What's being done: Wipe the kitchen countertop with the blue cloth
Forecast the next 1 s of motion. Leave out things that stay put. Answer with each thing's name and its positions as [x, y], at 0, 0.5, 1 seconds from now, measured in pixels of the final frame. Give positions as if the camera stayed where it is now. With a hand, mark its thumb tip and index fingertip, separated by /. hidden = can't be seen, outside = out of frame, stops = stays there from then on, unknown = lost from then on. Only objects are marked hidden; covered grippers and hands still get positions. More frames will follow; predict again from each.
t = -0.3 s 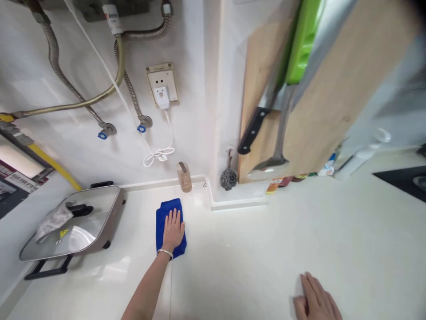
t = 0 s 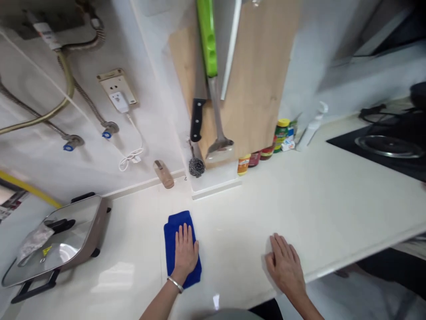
blue cleaning cloth: [182, 250] [232, 252] [231, 251]
left hand: [193, 242]/[190, 226] [249, 253]/[247, 233] [239, 270]/[243, 252]
right hand: [271, 256]/[271, 238] [274, 253]/[273, 238] [266, 250]/[260, 234]

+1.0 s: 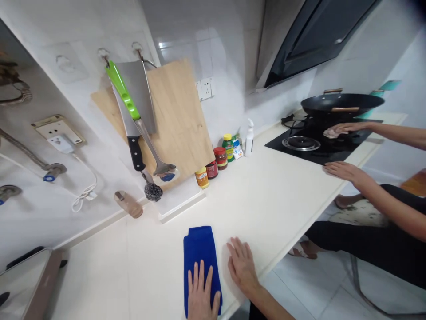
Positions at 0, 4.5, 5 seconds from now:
blue cleaning cloth: [202, 269] [243, 186] [240, 176]
right hand: [231, 258]/[225, 243] [235, 183]/[238, 175] [233, 176]/[233, 168]

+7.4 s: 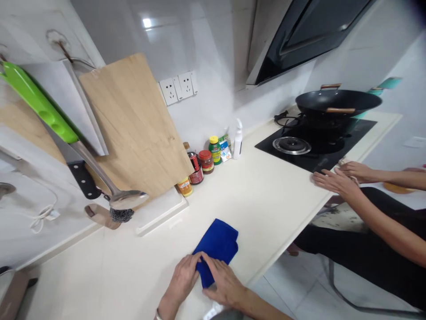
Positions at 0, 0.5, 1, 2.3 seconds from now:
blue cleaning cloth: [216, 251] [217, 239] [235, 232] [217, 192]
left hand: [194, 268]/[203, 254] [185, 248]/[181, 235] [157, 249]/[149, 244] [158, 248]/[149, 243]
right hand: [209, 284]/[203, 254] [220, 235]/[216, 223] [225, 236]/[217, 224] [207, 191]/[209, 183]

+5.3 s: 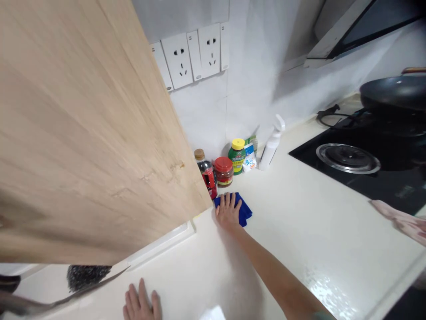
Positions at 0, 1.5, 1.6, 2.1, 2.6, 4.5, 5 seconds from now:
blue cleaning cloth: [233, 209] [226, 294] [228, 313] [228, 313] outside [113, 291] [113, 264]
left hand: [151, 294]/[139, 282] [149, 301]/[140, 287] [169, 299]/[163, 281] outside/[238, 294] outside [119, 286]/[116, 268] [120, 261]/[120, 246]
right hand: [218, 209]/[222, 196] [215, 293]/[204, 274] [223, 312]/[214, 289] outside outside unknown

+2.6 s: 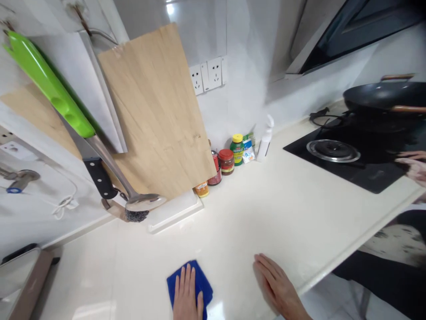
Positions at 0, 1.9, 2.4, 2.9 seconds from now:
blue cleaning cloth: [190, 289] [141, 246] [140, 229] [161, 271]
left hand: [195, 290]/[194, 270] [146, 242]/[143, 230] [145, 226]/[145, 216] [170, 271]/[167, 253]

